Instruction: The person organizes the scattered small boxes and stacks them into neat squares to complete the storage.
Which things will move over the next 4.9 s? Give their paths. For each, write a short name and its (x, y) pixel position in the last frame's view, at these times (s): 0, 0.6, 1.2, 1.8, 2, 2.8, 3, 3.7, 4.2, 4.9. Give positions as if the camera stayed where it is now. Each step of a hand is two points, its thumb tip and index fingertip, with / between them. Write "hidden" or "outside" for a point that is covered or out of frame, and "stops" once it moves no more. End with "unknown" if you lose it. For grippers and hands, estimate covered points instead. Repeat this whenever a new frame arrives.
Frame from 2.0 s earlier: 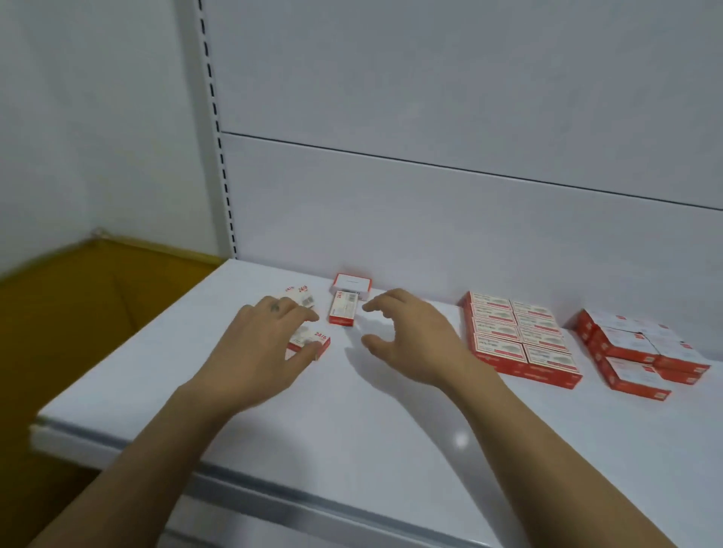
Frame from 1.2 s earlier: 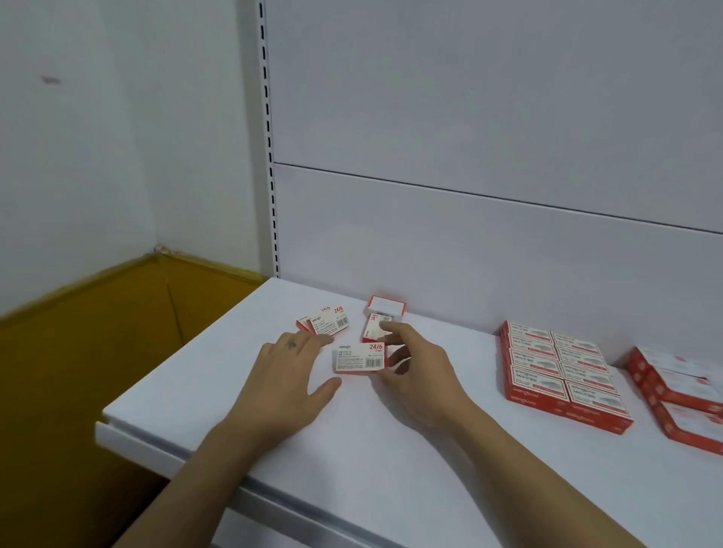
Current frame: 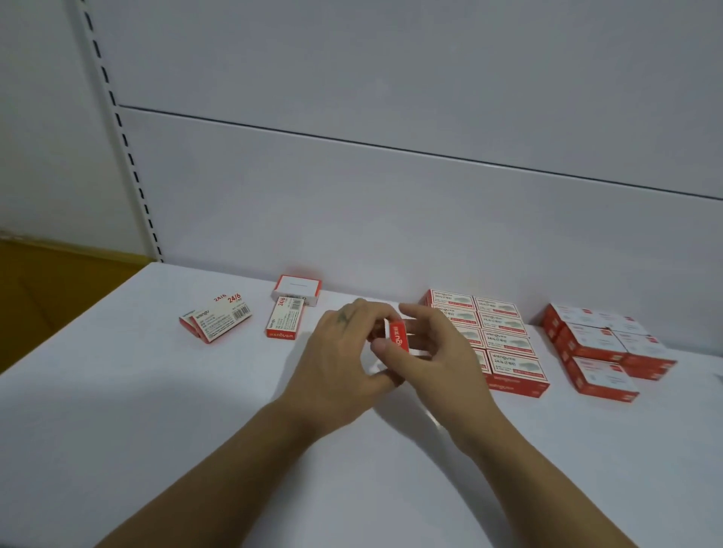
red and white staple box: (396, 334) (393, 323) (394, 327) (424, 366) (446, 395) (458, 397) (460, 396) (470, 396) (479, 397) (479, 397)
red and white staple box: (285, 318) (285, 318) (285, 318) (285, 318) (285, 318) (285, 318) (285, 318) (285, 318) (299, 322) (319, 328)
left hand: (410, 362)/(400, 314) (383, 328)/(379, 291) (399, 352)/(387, 303) (419, 386)/(413, 342) (418, 397)/(413, 343) (402, 397)/(402, 364) (401, 395)/(398, 364) (357, 348)/(350, 318) (326, 332)/(314, 301) (320, 339)/(315, 313)
right hand: (373, 343)/(395, 306) (409, 335)/(398, 310) (416, 326)/(401, 315) (426, 386)/(424, 340) (445, 413)/(442, 384) (463, 404)/(453, 382) (466, 402)/(455, 382) (375, 363)/(380, 326) (363, 371)/(367, 316) (350, 370)/(355, 321)

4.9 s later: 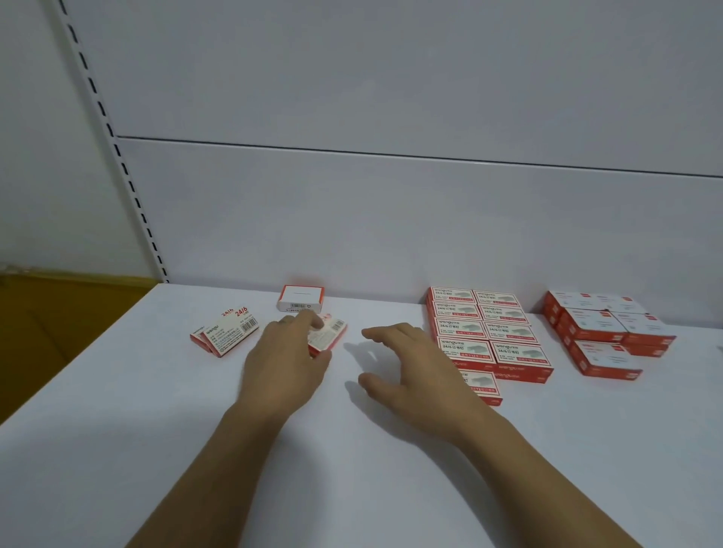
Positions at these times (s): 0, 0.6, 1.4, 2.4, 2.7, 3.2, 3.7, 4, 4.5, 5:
red and white staple box: (325, 333) (390, 324) (384, 325) (373, 324) (369, 319) (394, 333) (515, 365) (538, 390) (531, 392) (527, 395)
left hand: (327, 343)/(321, 318) (377, 349)/(372, 292) (391, 352)/(375, 296) (385, 352)/(374, 307) (373, 346)/(358, 308) (393, 357)/(386, 313) (435, 387)/(425, 337) (442, 397)/(433, 343) (444, 404)/(438, 350) (368, 370)/(357, 326)
right hand: (358, 371)/(359, 323) (417, 314)/(409, 298) (385, 327)/(374, 312) (400, 318)/(379, 306) (386, 337)/(389, 288) (394, 354)/(391, 309) (508, 376)/(503, 335) (530, 404)/(525, 376) (526, 404)/(517, 389) (401, 370)/(406, 309)

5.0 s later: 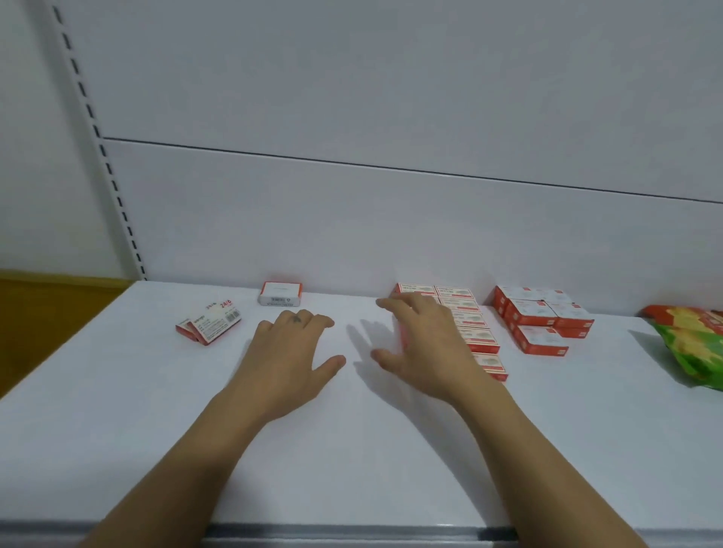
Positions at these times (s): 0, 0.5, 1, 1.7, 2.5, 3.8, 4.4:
red and white staple box: (215, 321) (215, 321) (226, 329) (304, 312) (303, 304) (429, 322) (431, 352)
left hand: (345, 348)/(335, 312) (193, 332)/(155, 296) (227, 330)/(196, 307) (297, 325)/(294, 288) (284, 301)/(282, 278) (398, 339)/(395, 295) (396, 371)/(390, 330)
right hand: (373, 347)/(377, 296) (252, 356)/(252, 305) (260, 351)/(268, 306) (333, 319)/(336, 268) (325, 294)/(314, 302) (430, 337)/(431, 304) (436, 363)/(434, 340)

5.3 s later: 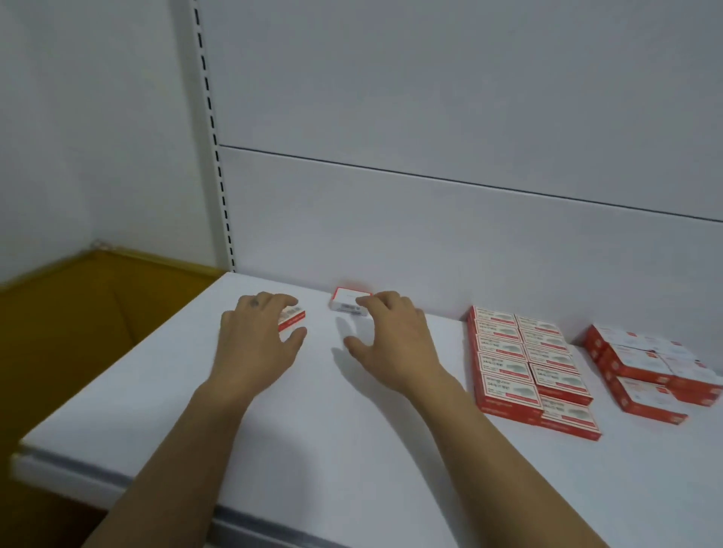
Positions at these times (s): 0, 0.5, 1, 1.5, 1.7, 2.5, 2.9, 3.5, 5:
red and white staple box: (289, 318) (281, 318) (327, 320) (363, 331) (363, 331) (359, 326) (364, 327) (362, 325) (570, 409)
left hand: (305, 321)/(293, 294) (288, 324)/(263, 308) (329, 336)/(320, 305) (368, 354)/(355, 315) (366, 354)/(354, 318) (348, 340)/(345, 304) (357, 341)/(355, 318) (340, 332)/(348, 301) (469, 383)/(473, 355)
right hand: (347, 335)/(357, 297) (350, 351)/(360, 313) (347, 354)/(363, 311) (331, 346)/(367, 296) (334, 344)/(365, 299) (385, 339)/(362, 315) (350, 342)/(351, 314) (363, 343)/(371, 303) (527, 408)/(543, 361)

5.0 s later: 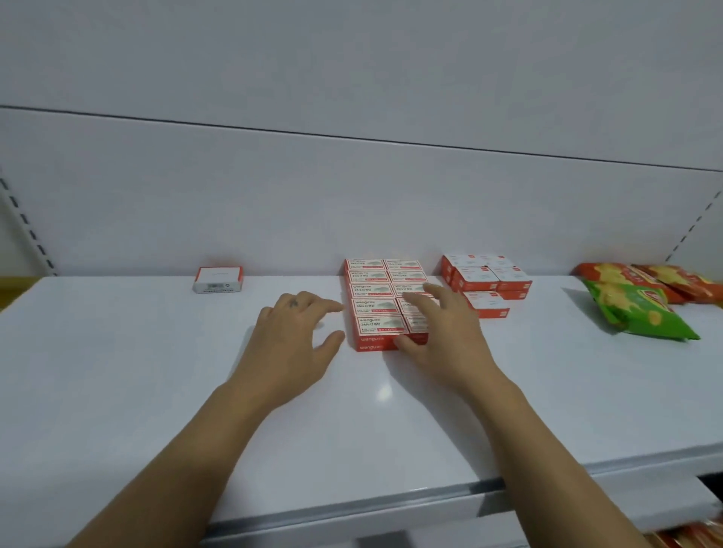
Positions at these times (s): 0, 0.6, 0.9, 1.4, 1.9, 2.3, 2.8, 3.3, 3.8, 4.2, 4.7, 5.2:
white box with red sides: (218, 279) (218, 279) (226, 285) (245, 301) (265, 268) (259, 274) (264, 273) (333, 269) (523, 266) (532, 303) (524, 301) (526, 302)
left hand: (342, 327)/(343, 301) (216, 293)/(213, 258) (215, 295)/(226, 279) (246, 304)/(248, 288) (241, 261)/(250, 256) (236, 262)/(239, 246) (264, 289)/(250, 253) (325, 287)/(322, 247) (499, 285)/(481, 252) (512, 298)/(492, 282) (502, 314)/(486, 310) (509, 303)/(489, 287)
right hand: (395, 335)/(404, 291) (268, 299)/(270, 266) (263, 312)/(259, 277) (264, 304)/(265, 267) (272, 275)/(276, 253) (273, 284)/(273, 275) (269, 288)/(278, 253) (343, 287)/(336, 248) (526, 281)/(521, 248) (538, 309)/(531, 290) (532, 304)/(522, 295) (536, 307)/(526, 286)

